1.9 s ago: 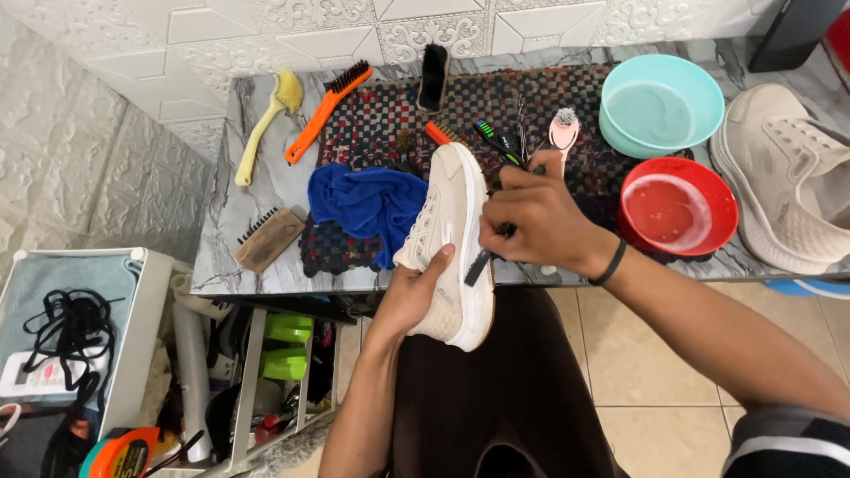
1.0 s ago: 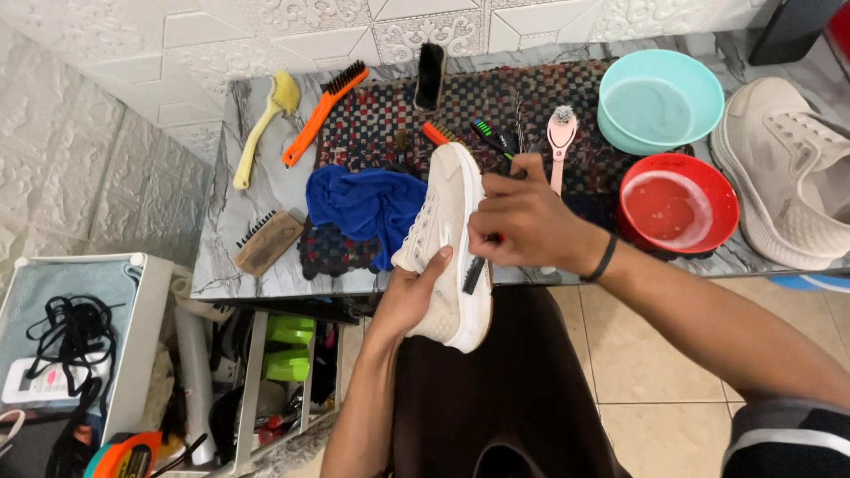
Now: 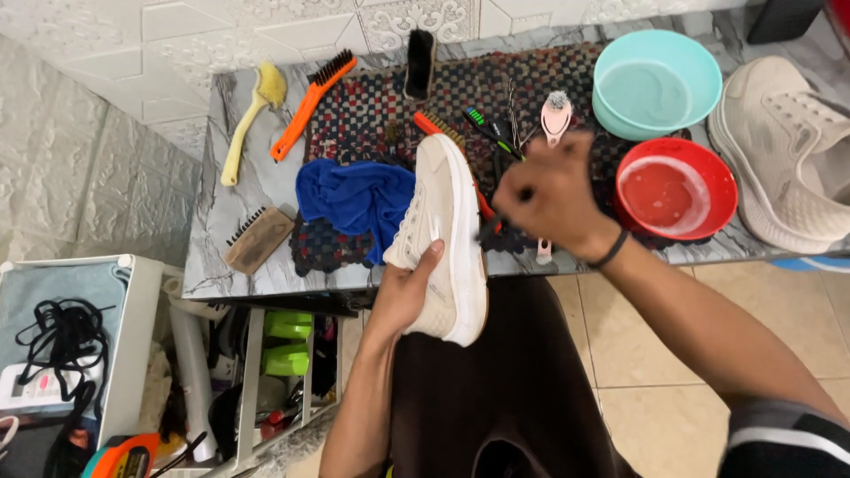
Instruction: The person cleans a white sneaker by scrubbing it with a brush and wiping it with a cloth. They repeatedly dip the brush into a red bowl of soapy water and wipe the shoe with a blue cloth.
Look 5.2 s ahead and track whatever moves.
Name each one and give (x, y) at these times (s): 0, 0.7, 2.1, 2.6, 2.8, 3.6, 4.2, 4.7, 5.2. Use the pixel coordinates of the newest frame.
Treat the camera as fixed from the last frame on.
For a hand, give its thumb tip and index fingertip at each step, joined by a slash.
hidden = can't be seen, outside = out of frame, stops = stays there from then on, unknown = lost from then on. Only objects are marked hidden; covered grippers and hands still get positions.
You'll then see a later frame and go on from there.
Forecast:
white sneaker: (442, 239) (443, 242) (447, 240) (320, 278) (273, 281) (267, 253) (301, 285) (331, 302) (355, 309)
blue cloth: (356, 200) (356, 200) (356, 200) (356, 200) (336, 212) (356, 292) (345, 265) (347, 199) (333, 179)
slim black brush: (511, 206) (510, 219) (491, 258) (465, 213) (465, 227) stops
left hand: (445, 236)/(432, 225) (447, 237)/(433, 222) (452, 236)/(438, 220) (329, 305)/(307, 274) (298, 308)/(265, 279) (321, 288)/(284, 256) (339, 320)/(305, 273) (361, 338)/(334, 284) (355, 356)/(347, 301)
right hand: (498, 185)/(515, 200) (486, 203)/(507, 219) (490, 220)/(516, 237) (461, 155)/(464, 130) (372, 209)/(380, 173) (356, 295)/(359, 268) (326, 302)/(321, 240) (286, 178)/(272, 162) (403, 131)/(387, 138)

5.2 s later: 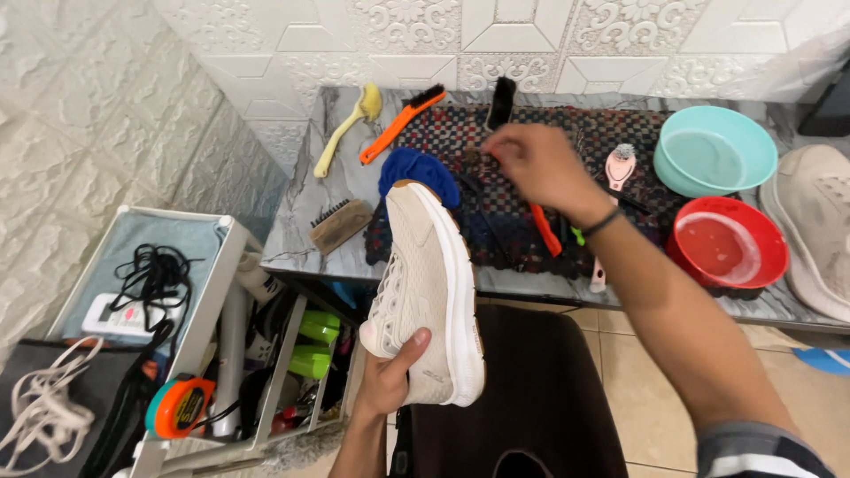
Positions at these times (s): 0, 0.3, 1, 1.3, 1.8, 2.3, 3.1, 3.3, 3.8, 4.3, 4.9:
white sneaker: (428, 292) (452, 256) (461, 254) (496, 234) (507, 230) (504, 234) (491, 234) (494, 226) (525, 203) (532, 206) (521, 213)
slim black brush: (627, 200) (595, 174) (603, 146) (754, 143) (793, 192) (745, 265) (761, 264) (761, 264) (728, 250) (767, 249) (609, 218)
left hand: (424, 332)/(419, 286) (451, 277)/(449, 249) (469, 261)/(457, 245) (504, 256)/(487, 220) (511, 255)/(480, 260) (516, 267)/(490, 224) (489, 261)/(494, 255) (489, 248)/(459, 258) (521, 227)/(492, 236) (531, 233)/(497, 240) (527, 232)/(503, 264)
right hand: (496, 149)/(478, 154) (602, 181)/(600, 174) (592, 163)/(593, 151) (768, 152)/(767, 140) (809, 205)/(808, 198) (758, 276)/(765, 264) (618, 462)/(619, 451) (647, 443)/(642, 434) (741, 260)/(749, 248) (790, 263)/(769, 241) (609, 220)/(619, 214)

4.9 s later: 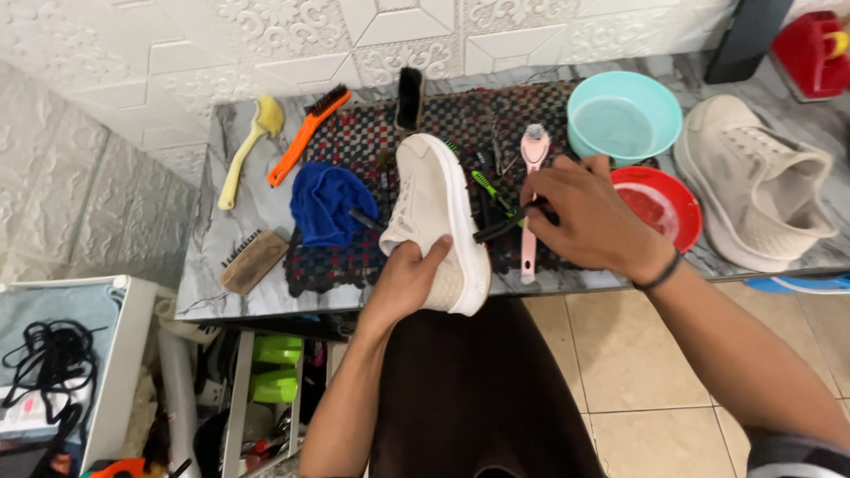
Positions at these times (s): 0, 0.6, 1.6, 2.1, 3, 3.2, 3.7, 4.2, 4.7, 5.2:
slim black brush: (518, 219) (483, 210) (458, 219) (466, 235) (473, 240) (484, 214) (481, 214) (468, 241) (484, 229) (502, 210)
right hand: (521, 219)/(530, 211) (467, 189)/(495, 199) (437, 207)/(467, 216) (442, 222)/(474, 232) (450, 231)/(485, 237) (466, 197)/(490, 204) (465, 196)/(487, 204) (448, 224)/(480, 239) (462, 216)/(489, 218) (488, 197)/(510, 207)

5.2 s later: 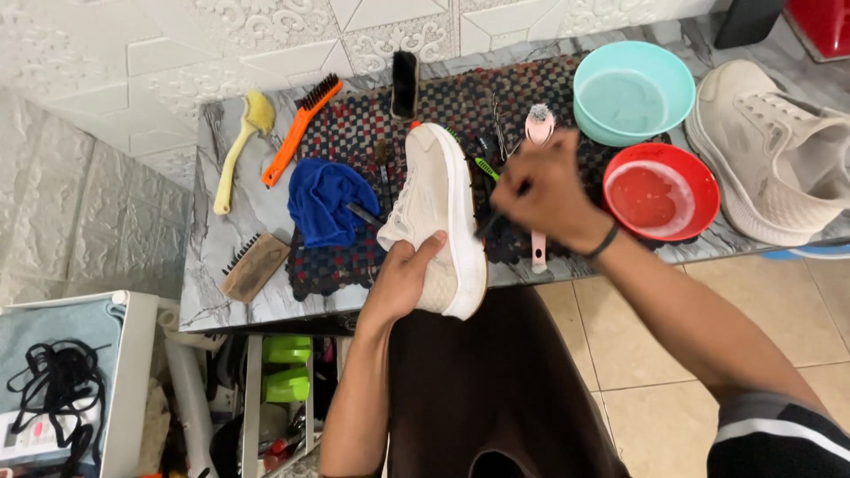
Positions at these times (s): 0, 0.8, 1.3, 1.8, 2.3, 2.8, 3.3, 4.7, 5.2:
slim black brush: (511, 199) (506, 189) (507, 209) (490, 246) (469, 246) (464, 234) (468, 197) (663, 113) (694, 207)
left hand: (439, 235)/(431, 277) (439, 237)/(430, 275) (438, 238)/(435, 270) (436, 234)/(434, 271) (437, 235)/(432, 275) (437, 235)/(433, 276) (436, 236)/(435, 275) (442, 237)/(403, 275) (441, 239)/(408, 275)
right hand: (495, 186)/(519, 195) (492, 174)/(518, 183) (486, 204)/(513, 213) (459, 241)/(497, 243) (443, 224)/(485, 241) (431, 228)/(462, 233) (445, 181)/(471, 188) (693, 121)/(670, 106) (728, 215)/(706, 206)

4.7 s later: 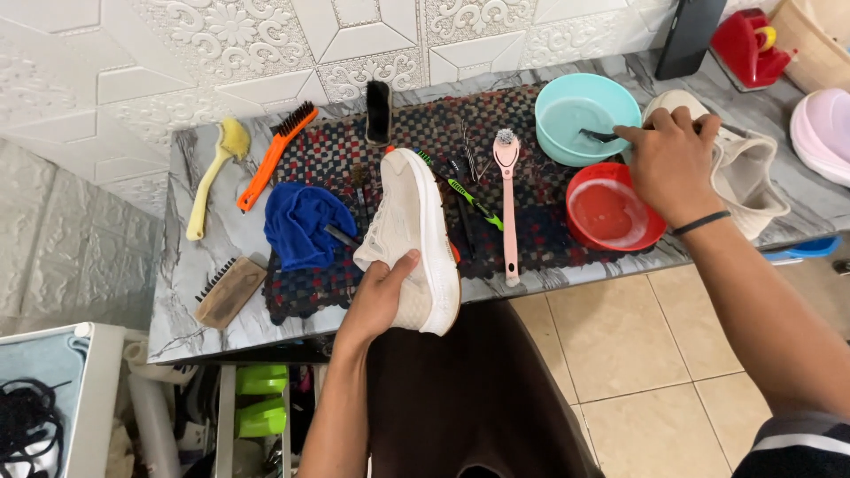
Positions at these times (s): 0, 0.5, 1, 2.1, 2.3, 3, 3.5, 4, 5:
slim black brush: (614, 135) (645, 218) (549, 248) (452, 235) (451, 258) (449, 245) (464, 226) (465, 271) (458, 253)
left hand: (417, 253)/(381, 292) (416, 255)/(386, 291) (418, 252)/(376, 288) (418, 252)/(377, 285) (411, 253)/(408, 292) (416, 254)/(411, 294) (423, 251)/(381, 284) (413, 254)/(410, 294) (414, 254)/(409, 295)
right hand: (639, 142)/(619, 130) (675, 225)/(655, 218) (540, 224)/(570, 241) (431, 206)/(467, 223) (419, 251)/(448, 246) (418, 237)/(448, 235) (448, 196)/(485, 219) (437, 267)/(461, 262) (432, 252)/(451, 246)

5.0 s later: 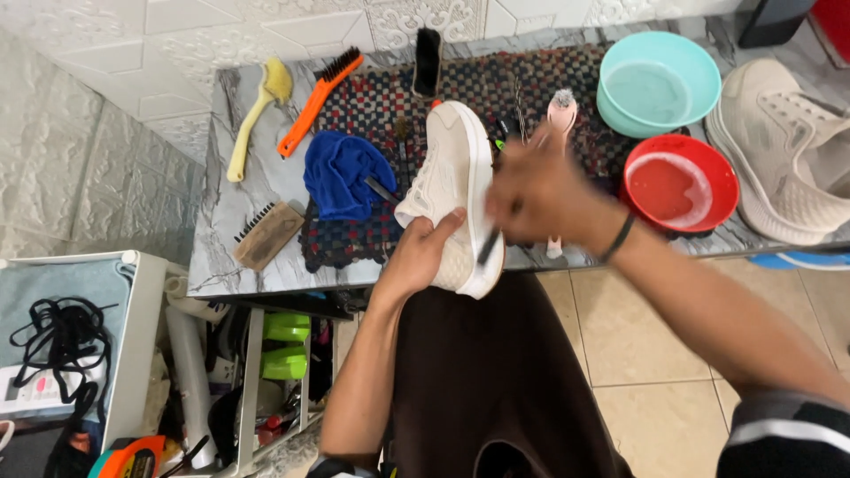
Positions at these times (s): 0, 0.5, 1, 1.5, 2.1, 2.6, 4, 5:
slim black brush: (505, 216) (516, 186) (518, 205) (527, 228) (529, 194) (523, 219) (516, 234) (507, 222)
left hand: (457, 214)/(447, 256) (459, 216)/(452, 255) (464, 211)/(422, 243) (459, 216)/(448, 257) (460, 216)/(453, 256) (463, 216)/(453, 257) (461, 214)/(449, 253) (464, 213)/(453, 249)
right hand: (478, 213)/(498, 208) (495, 165)/(525, 174) (510, 186)/(525, 205) (510, 202)/(541, 221) (506, 170)/(536, 192) (496, 206)/(521, 208) (491, 211)/(527, 229) (483, 215)/(501, 212)

